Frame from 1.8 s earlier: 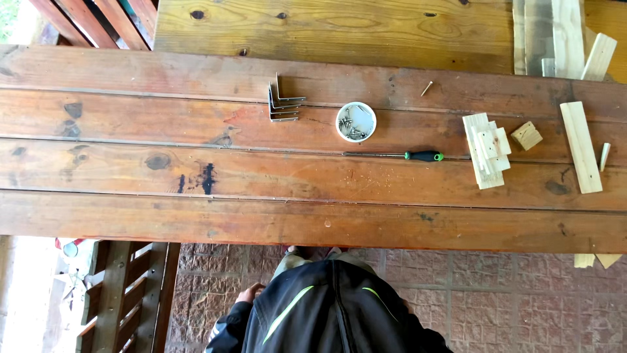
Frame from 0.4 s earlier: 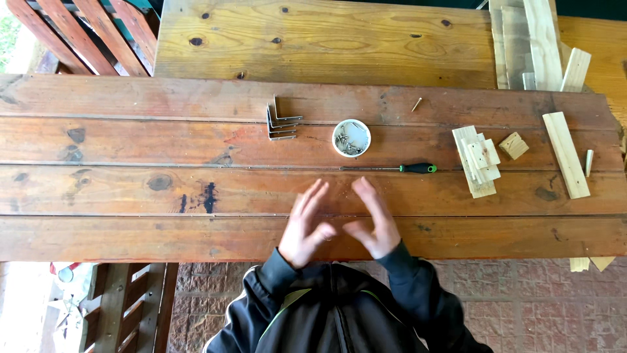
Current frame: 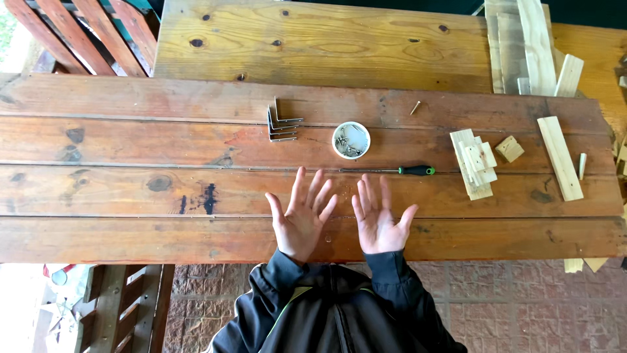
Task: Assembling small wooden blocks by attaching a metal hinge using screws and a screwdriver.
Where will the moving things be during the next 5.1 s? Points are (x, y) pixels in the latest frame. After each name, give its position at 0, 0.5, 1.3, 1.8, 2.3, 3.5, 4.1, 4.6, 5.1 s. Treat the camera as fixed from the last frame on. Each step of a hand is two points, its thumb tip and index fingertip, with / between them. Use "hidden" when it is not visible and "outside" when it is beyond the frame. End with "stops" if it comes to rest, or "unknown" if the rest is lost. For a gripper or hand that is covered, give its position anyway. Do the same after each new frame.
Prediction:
small square wooden block: (473, 159) (473, 159) (473, 159) (473, 159) (473, 159) (473, 159) (477, 155) (417, 169) (334, 208)
left hand: (264, 197)/(302, 171) (337, 239)/(326, 186) (321, 239)/(320, 207) (341, 220)/(342, 198) (339, 231)/(320, 185) (331, 214)/(334, 207) (322, 214)/(322, 211) (324, 210)/(319, 204) (328, 226)/(324, 195)
right hand: (420, 208)/(385, 178) (334, 237)/(357, 186) (347, 239)/(370, 208) (385, 220)/(405, 192) (364, 220)/(376, 185) (472, 167)/(513, 139) (471, 169)/(501, 140) (414, 179)/(435, 156) (335, 226)/(333, 196)

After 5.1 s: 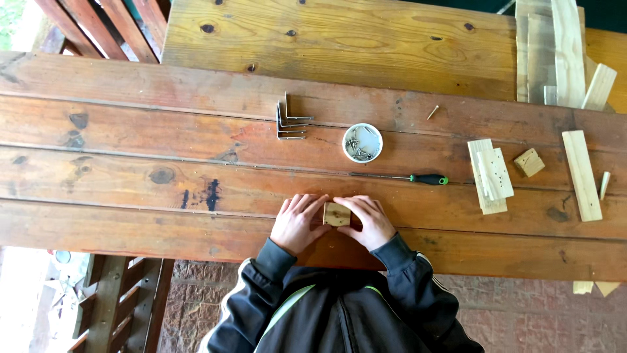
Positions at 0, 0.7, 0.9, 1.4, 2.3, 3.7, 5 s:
metal L-shaped bracket: (288, 138) (288, 138) (288, 138) (288, 138) (288, 139) (330, 220) (324, 222)
small metal screw: hidden hidden hidden hidden hidden (353, 208) (326, 219)
left hand: (330, 232)/(327, 200) (324, 241)/(327, 201) (330, 231)/(331, 201) (321, 228)/(321, 194) (281, 135)/(272, 128) (318, 227)/(317, 218) (315, 230)/(313, 220)
right hand: (337, 232)/(337, 201) (436, 193)/(444, 185) (439, 179)/(445, 171) (361, 155)/(362, 150) (361, 157)/(357, 146) (356, 209)/(353, 204) (328, 224)/(326, 220)

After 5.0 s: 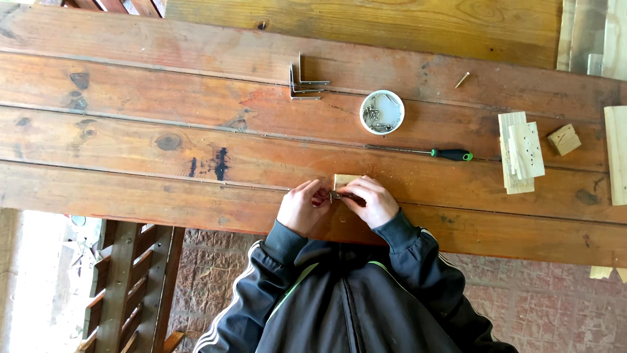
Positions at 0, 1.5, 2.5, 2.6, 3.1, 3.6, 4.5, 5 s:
screwdriver with black and green handle: (428, 152) (428, 152) (448, 169) (435, 182) (377, 206) (373, 211) (346, 217) (364, 215)
left hand: (328, 204)/(327, 194) (338, 201)/(337, 195) stops
right hand: (342, 198)/(341, 195) (351, 201)/(351, 184) (458, 176)/(466, 165) (450, 182)/(461, 173) (382, 215)/(383, 196) (378, 220)/(374, 207) (325, 233)/(330, 213) (346, 228)/(355, 209)

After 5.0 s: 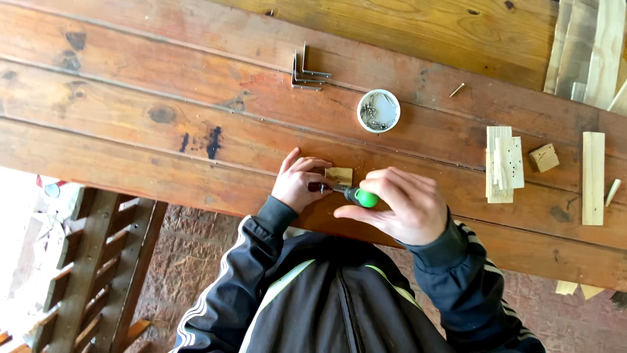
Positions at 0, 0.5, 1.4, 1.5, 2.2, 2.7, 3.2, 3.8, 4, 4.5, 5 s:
screwdriver with black and green handle: (356, 195) (347, 202) (342, 204) (342, 200) (335, 205) (346, 194) (342, 204) (345, 211) (341, 205) (345, 207) (420, 199)
right hand: (337, 207)/(348, 188) (359, 225)/(337, 215) (344, 223)/(352, 204) (357, 222)/(348, 208) (359, 227)/(336, 214) (371, 216)/(359, 193) (343, 224)/(344, 198) (343, 226)/(350, 208) (361, 229)/(349, 211) (339, 218)/(359, 207) (443, 210)/(453, 203)

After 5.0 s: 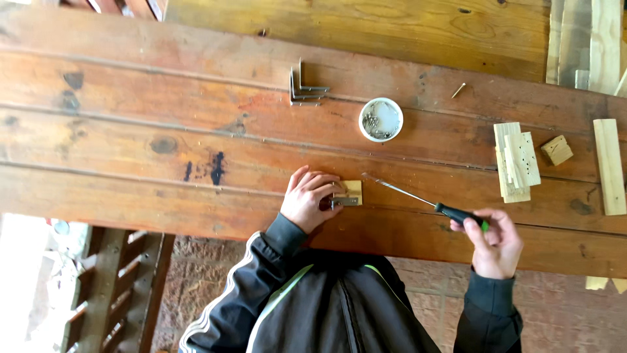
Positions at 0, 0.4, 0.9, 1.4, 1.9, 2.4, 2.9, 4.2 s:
screwdriver with black and green handle: (434, 206) (425, 202) (420, 203) (420, 203) (420, 203) (421, 202) (415, 198) (415, 198)
small metal screw: hidden hidden hidden hidden hidden hidden (378, 156) (356, 204)
left hand: (341, 207)/(340, 194) (347, 213)/(348, 172) (375, 133)/(377, 129) (369, 132)/(371, 129) (368, 133)/(373, 124) (371, 131)/(378, 122) (373, 167)/(380, 144) (347, 214)/(349, 185)
right hand: (459, 216)/(469, 207) (436, 227)/(452, 221) (434, 224)/(437, 214) (430, 229)/(436, 217) (429, 230)/(437, 216) (429, 228)/(438, 215) (409, 214)/(421, 201) (356, 206)/(354, 201)

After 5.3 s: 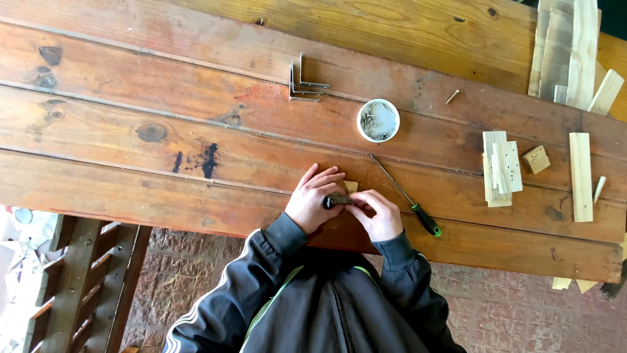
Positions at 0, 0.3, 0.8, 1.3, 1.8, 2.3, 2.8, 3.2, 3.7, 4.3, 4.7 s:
screwdriver with black and green handle: (411, 202) (411, 202) (411, 202) (410, 204) (449, 220) (410, 210) (410, 217) (405, 216) (400, 213) (397, 220) (389, 227)
right hand: (346, 207)/(348, 192) (343, 200)/(351, 196) (347, 203)/(355, 200) (415, 228)/(431, 209) (461, 220)/(481, 205) (414, 205)/(436, 186) (414, 210)/(437, 190) (404, 207)/(436, 190) (402, 203)/(427, 183) (387, 210)/(422, 198) (400, 228)/(391, 204)

